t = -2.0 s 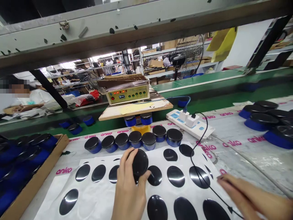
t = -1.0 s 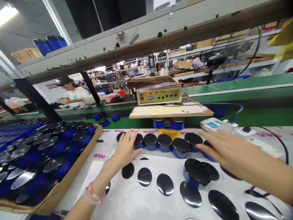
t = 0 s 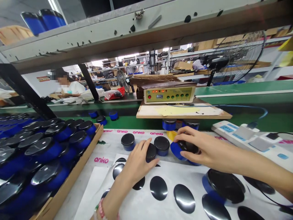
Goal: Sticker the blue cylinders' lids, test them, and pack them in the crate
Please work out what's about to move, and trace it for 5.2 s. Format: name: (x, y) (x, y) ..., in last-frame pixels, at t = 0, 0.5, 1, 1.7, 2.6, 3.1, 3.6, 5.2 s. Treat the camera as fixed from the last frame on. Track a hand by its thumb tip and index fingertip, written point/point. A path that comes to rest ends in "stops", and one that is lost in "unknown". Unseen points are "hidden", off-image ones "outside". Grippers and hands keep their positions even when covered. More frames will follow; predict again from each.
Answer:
blue cylinder with black lid: (128, 142) (128, 142) (128, 142) (164, 142) stops
blue cylinder with black lid: (150, 153) (158, 158) (167, 165) (167, 165) (127, 138) (126, 140) (126, 140) hidden
blue cylinder with black lid: (162, 146) (163, 145) (183, 159) (183, 159) (183, 159) (183, 159) (183, 159) (181, 168)
blue cylinder with black lid: (184, 149) (202, 131) (245, 129) (252, 126) (189, 165) (170, 129) (132, 151) hidden
left hand: (156, 158)/(152, 138) (169, 153)/(159, 136) (165, 148)/(157, 134) (186, 154)/(179, 136) (146, 141)/(143, 135) (176, 155)/(162, 134) (183, 176)/(168, 141) (176, 170)/(173, 146)
right hand: (181, 150)/(173, 143) (209, 133)/(194, 124) (261, 132)/(236, 116) (267, 129)/(244, 117) (191, 174)/(174, 158) (172, 131)/(160, 126) (125, 147)/(129, 141) outside

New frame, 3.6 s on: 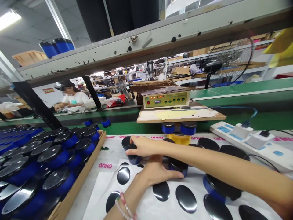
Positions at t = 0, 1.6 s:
left hand: (183, 176)/(168, 144) (177, 172)/(173, 149)
right hand: (128, 151)/(131, 146) outside

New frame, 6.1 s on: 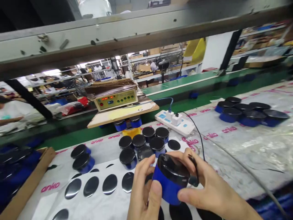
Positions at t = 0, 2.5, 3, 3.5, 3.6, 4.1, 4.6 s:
blue cylinder with black lid: (128, 158) (128, 158) (128, 158) (128, 158) (128, 158) (130, 170) (131, 175)
blue cylinder with black lid: (170, 177) hidden (162, 202) (181, 164) (180, 146) stops
black test cable: (201, 137) hidden hidden hidden (193, 125) (194, 133) (188, 132)

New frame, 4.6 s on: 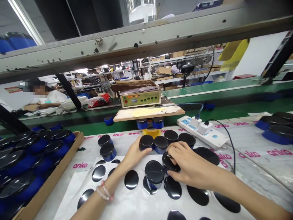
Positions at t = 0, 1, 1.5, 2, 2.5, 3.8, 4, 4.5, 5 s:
blue cylinder with black lid: (170, 163) hidden hidden hidden hidden (159, 144) (159, 145) (160, 148) (163, 150)
blue cylinder with black lid: (146, 143) (146, 141) (121, 135) (114, 135) (125, 141) (118, 138) stops
blue cylinder with black lid: (161, 144) (161, 144) (161, 144) (161, 144) (161, 144) (147, 147) (147, 143) stops
blue cylinder with black lid: (172, 137) (172, 137) (172, 137) (172, 137) (172, 137) (172, 137) (172, 137) (172, 137) (172, 131)
black test cable: (232, 144) (217, 137) (204, 131) (192, 126) (205, 131) (209, 148) (225, 134) (229, 139) (228, 139)
left hand: (150, 149)/(144, 134) (150, 153)/(141, 129) (112, 139)/(108, 136) (107, 139)/(107, 133) (117, 142)/(124, 131) (149, 156)/(149, 138) (149, 149)/(148, 135) (153, 154)/(150, 134) (169, 157)/(166, 137)
right hand: (172, 170)/(177, 167) (144, 146)/(150, 140) (115, 140)/(118, 136) (109, 139)/(111, 135) (121, 145)/(125, 137) (161, 113)/(161, 111) (159, 150)/(160, 143) (161, 155)/(161, 150) (167, 135)/(169, 132)

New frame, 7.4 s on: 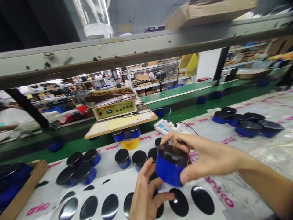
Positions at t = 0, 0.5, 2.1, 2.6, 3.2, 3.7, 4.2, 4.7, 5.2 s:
blue cylinder with black lid: (140, 160) (140, 160) (140, 160) (140, 160) (140, 160) (140, 160) (140, 160) (141, 160) (140, 151)
blue cylinder with black lid: (176, 162) (176, 162) (176, 162) (176, 162) (176, 162) (175, 155) (172, 156) (173, 160) (173, 160)
blue cylinder with black lid: (171, 164) (138, 200) (134, 218) (149, 208) (104, 185) (130, 184) stops
black test cable: (192, 129) (178, 153) (191, 155) (195, 155) (187, 142) (192, 138) (192, 141) (189, 136) (190, 152)
left hand: (136, 170)/(150, 158) (124, 192)/(138, 175) outside/(127, 187) unknown
right hand: (180, 175)/(166, 146) (141, 212)/(136, 172) (155, 212)/outside (164, 219)/(156, 219) (180, 177)/(184, 183) (170, 159)/(178, 160) (166, 158)/(173, 161) (164, 151)/(160, 145) (161, 142)/(157, 137)

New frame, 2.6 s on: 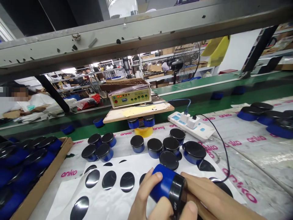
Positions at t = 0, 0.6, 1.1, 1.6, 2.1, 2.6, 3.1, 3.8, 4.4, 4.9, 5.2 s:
blue cylinder with black lid: (155, 148) (155, 148) (155, 148) (155, 148) (157, 147) (155, 139) (155, 136) (154, 137) (154, 138) (157, 139) (160, 137)
blue cylinder with black lid: (177, 136) (177, 136) (177, 136) (177, 136) (175, 134) (175, 128) (175, 128) stops
blue cylinder with black lid: (171, 146) (171, 146) (171, 146) (171, 146) (171, 146) (171, 146) (169, 132) (160, 125) (119, 139) (128, 134) (125, 132)
blue cylinder with black lid: (194, 152) (194, 152) (194, 147) (190, 147) (192, 150) stops
blue cylinder with black lid: (168, 188) (126, 163) (148, 166) stops
black test cable: (224, 147) (216, 133) (218, 130) (218, 133) (216, 128) (216, 143) (212, 144) (202, 121) (221, 130) stops
right hand: (185, 199)/(176, 198) (206, 164)/(209, 171) (188, 149)/(197, 151) (184, 148)/(192, 151) (182, 142)/(178, 135) (179, 132)/(175, 127) (177, 137)/(171, 130) (156, 118)/(159, 116) (155, 138)/(157, 133) (160, 142)/(159, 139) (160, 139)/(161, 137)

